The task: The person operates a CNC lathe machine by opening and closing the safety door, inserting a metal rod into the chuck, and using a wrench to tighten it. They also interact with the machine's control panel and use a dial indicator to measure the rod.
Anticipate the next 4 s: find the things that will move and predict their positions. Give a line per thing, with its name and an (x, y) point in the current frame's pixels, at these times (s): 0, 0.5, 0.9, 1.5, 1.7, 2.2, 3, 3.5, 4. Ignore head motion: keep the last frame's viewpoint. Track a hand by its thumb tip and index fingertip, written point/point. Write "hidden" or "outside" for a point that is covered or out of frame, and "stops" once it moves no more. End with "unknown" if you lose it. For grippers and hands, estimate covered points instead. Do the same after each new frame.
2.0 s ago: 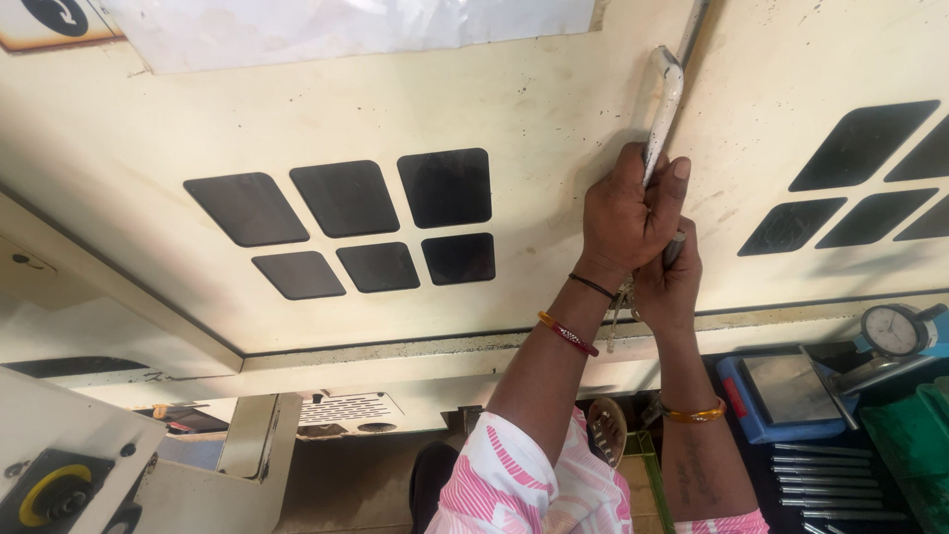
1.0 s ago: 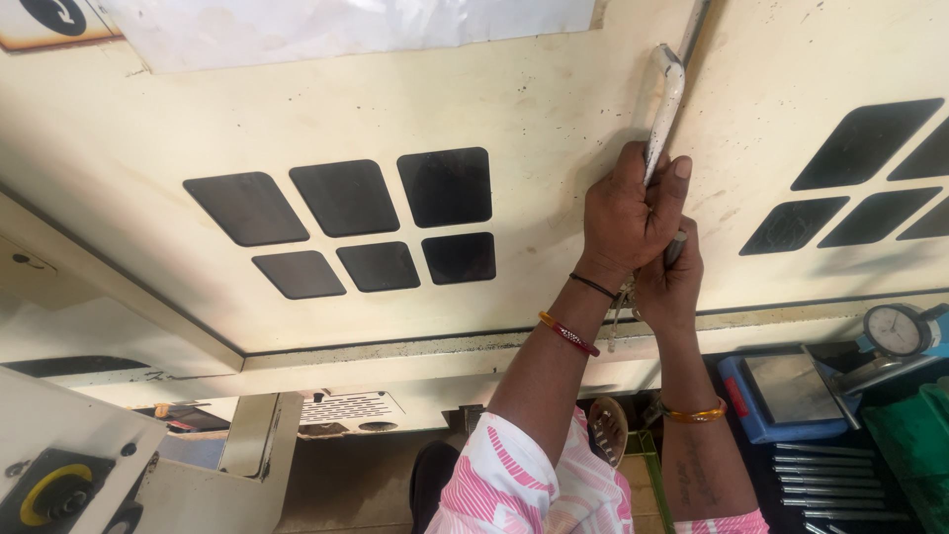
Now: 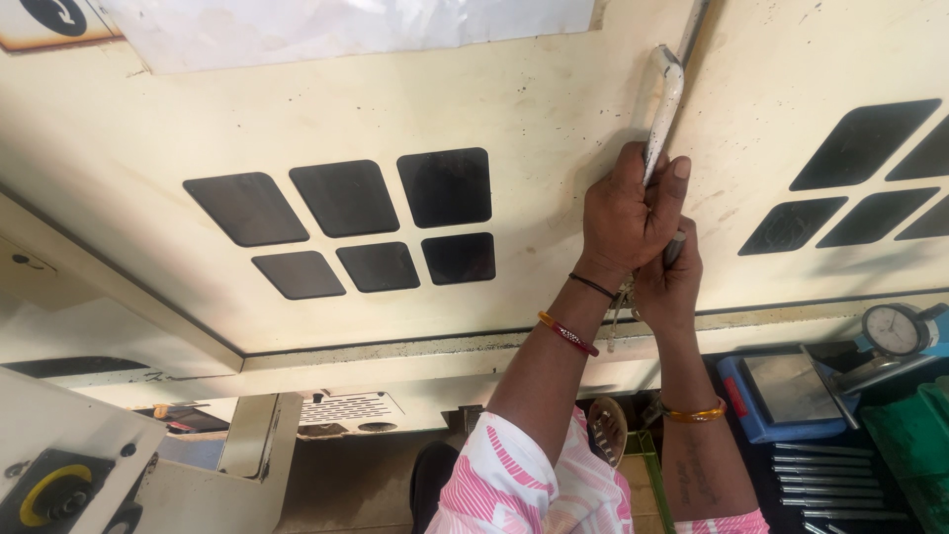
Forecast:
large cream sliding door with paper sheet: (412, 171) (412, 171) (412, 171) (412, 170) (410, 170) (283, 188) (155, 180) (124, 210) (124, 219)
cream sliding door with small handle: (844, 160) (842, 160) (843, 160) (843, 160) (849, 161) (929, 154) (794, 287) stops
short steel rod: (673, 249) (673, 249) (672, 249) (675, 248) (674, 242) (756, 237) (526, 250) (465, 198) hidden
short steel rod: hidden hidden hidden hidden hidden hidden (438, 141) (460, 143) (492, 142)
left hand: (686, 163)/(660, 175) (685, 163)/(661, 173) (686, 163)/(661, 175) (686, 162)/(660, 176) (674, 159)/(659, 177) (499, 173)/(509, 168) (306, 237)/(329, 243) (264, 283)/(292, 277) (257, 284)/(290, 284)
right hand: (647, 234)/(648, 223) (648, 234)/(649, 222) (648, 234)/(648, 222) (647, 233)/(648, 220) (646, 236)/(653, 214) (734, 220)/(741, 197) (536, 203)/(530, 208) (464, 126)/(502, 148) (504, 122)/(528, 131)

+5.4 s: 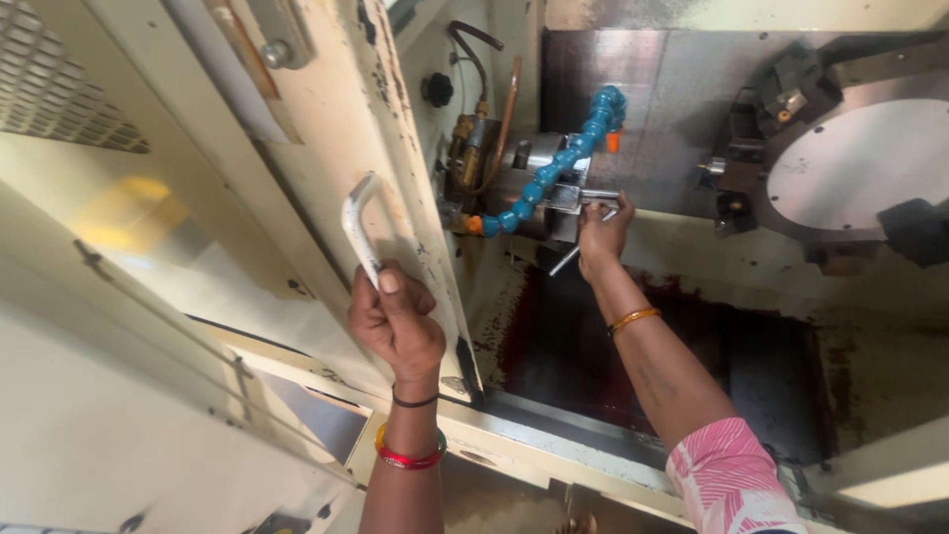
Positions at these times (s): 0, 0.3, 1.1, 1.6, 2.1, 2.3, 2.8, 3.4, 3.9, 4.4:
large cream sliding door with paper sheet: (304, 193) (302, 199) (331, 190) (377, 166) (456, 164) (476, 163) (513, 172) (587, 199) (603, 205) (598, 209)
short steel rod: (598, 194) (602, 197) (602, 194) (585, 173) (585, 173) hidden hidden hidden hidden hidden
short steel rod: (575, 249) (585, 260) (597, 273) (551, 352) (496, 398) (477, 414) (439, 446) outside outside outside
left hand: (385, 276)/(408, 280) (381, 284)/(399, 300) (399, 264)/(416, 271) (420, 193)/(433, 198) (537, 163)/(540, 161) (607, 171)/(605, 170) (812, 219)/(798, 210) outside outside outside
right hand: (589, 197)/(620, 185) (589, 214)/(623, 193) (594, 214)/(623, 186) (494, 311)/(497, 297) (354, 477)/(302, 467) (321, 520)/(257, 510) (353, 468)/(307, 444) outside outside outside

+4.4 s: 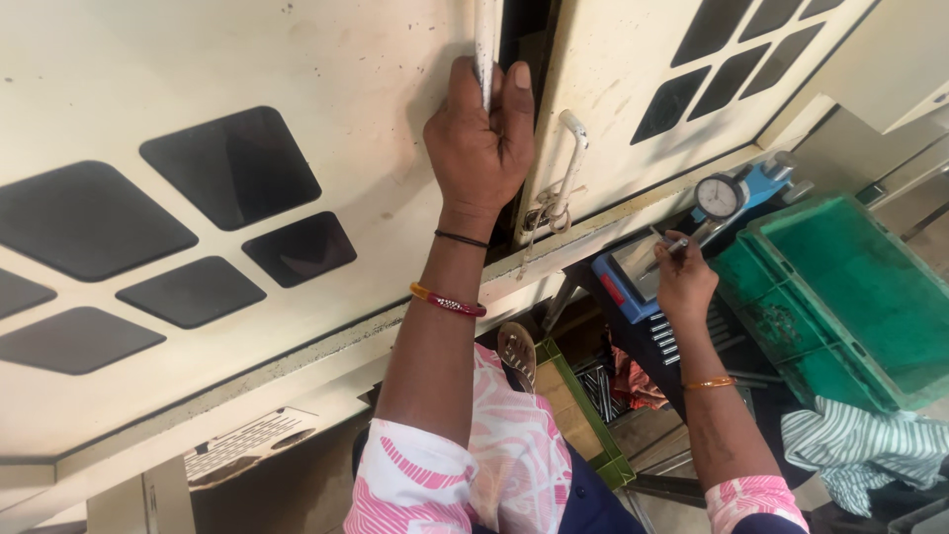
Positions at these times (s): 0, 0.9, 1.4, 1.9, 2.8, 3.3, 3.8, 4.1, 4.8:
large cream sliding door with paper sheet: (166, 156) (177, 156) (182, 155) (179, 155) (179, 155) (173, 154) (218, 140) stops
short steel rod: (669, 245) (671, 250) (678, 246) (683, 243) (683, 240) (679, 243) (588, 284) (551, 293) (538, 297)
left hand: (520, 69)/(499, 95) (533, 70)/(510, 93) (536, 69)/(513, 89) (536, 71)/(514, 91) (534, 70)/(512, 93) (539, 92)/(490, 64) (604, 296)/(596, 293) (559, 288)/(560, 288) (538, 292)/(544, 285)
right hand: (659, 248)/(671, 234) (644, 266)/(657, 261) (651, 259)/(662, 253) (654, 252)/(665, 248) (654, 249)/(665, 244) (647, 252)/(660, 250) (599, 335)/(599, 309) (673, 383)/(725, 372) (706, 376)/(760, 396)

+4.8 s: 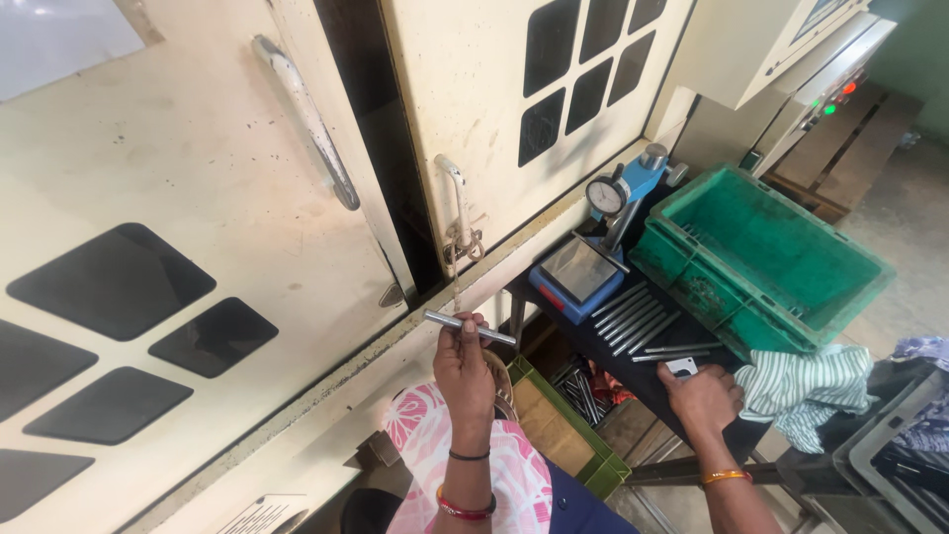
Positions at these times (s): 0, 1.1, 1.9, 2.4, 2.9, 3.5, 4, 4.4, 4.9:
short steel rod: (470, 328) (365, 356) (389, 400) (375, 437) (381, 467) (378, 418) (393, 414) (402, 424) (419, 442)
flat metal snap gauge: (682, 371) (400, 368) (399, 424) (383, 451) (378, 453) (367, 405) (371, 405) (368, 416) (375, 430)
left hand: (468, 323)/(474, 315) (363, 384)/(347, 358) (388, 433)/(361, 404) (400, 458)/(363, 458) (399, 444)/(388, 477) (376, 448)/(365, 423) (383, 445)/(369, 426) (389, 456)/(379, 438) (408, 463)/(392, 452)
right hand: (657, 360)/(710, 367) (405, 316)/(404, 340) (398, 358)/(399, 388) (383, 387)/(386, 416) (380, 394)/(396, 424) (388, 355)/(385, 382) (391, 358)/(383, 384) (389, 371)/(387, 391) (397, 380)/(394, 398)

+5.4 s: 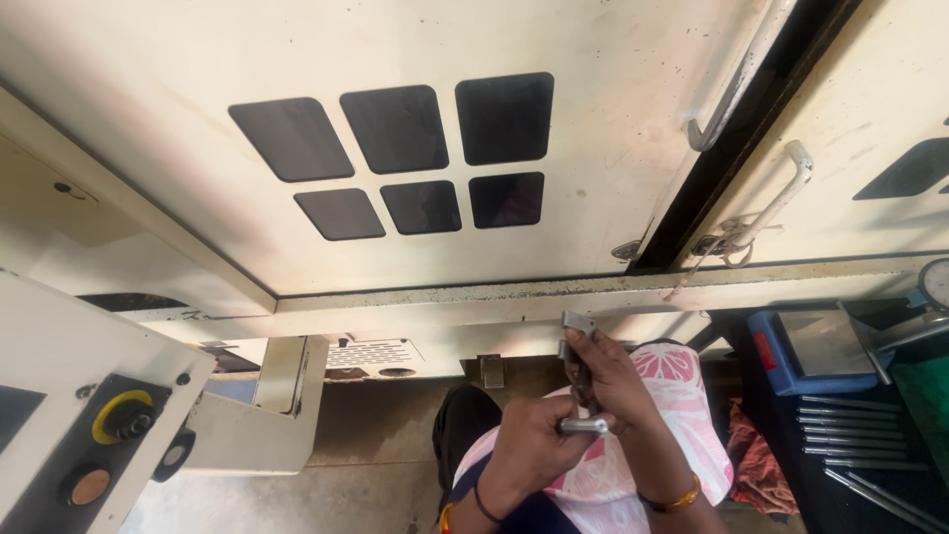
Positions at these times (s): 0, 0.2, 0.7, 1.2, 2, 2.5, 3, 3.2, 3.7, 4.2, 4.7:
short steel rod: (581, 426) (549, 358) (575, 356) (588, 372) (770, 483) (756, 331) (831, 325) (832, 334) (830, 338) (841, 336) (845, 335)
flat metal snap gauge: (578, 360) (591, 366) (591, 376) (600, 391) (760, 477) outside outside outside outside stops
left hand: (610, 423)/(586, 422) (556, 381)/(536, 372) (562, 377)/(562, 349) (573, 392)/(573, 366) (783, 521)/(728, 486) (751, 360)/(765, 343) (831, 338)/(838, 326) (831, 347)/(838, 335) (827, 354)/(821, 343) (836, 351)/(835, 341) (840, 350)/(837, 341)
right hand: (572, 331)/(573, 349) (599, 324)/(586, 351) (597, 336)/(587, 364) (600, 350)/(589, 374) (774, 437)/(754, 470) (870, 515)/outside (863, 520)/outside (859, 523)/outside (853, 528)/outside stops

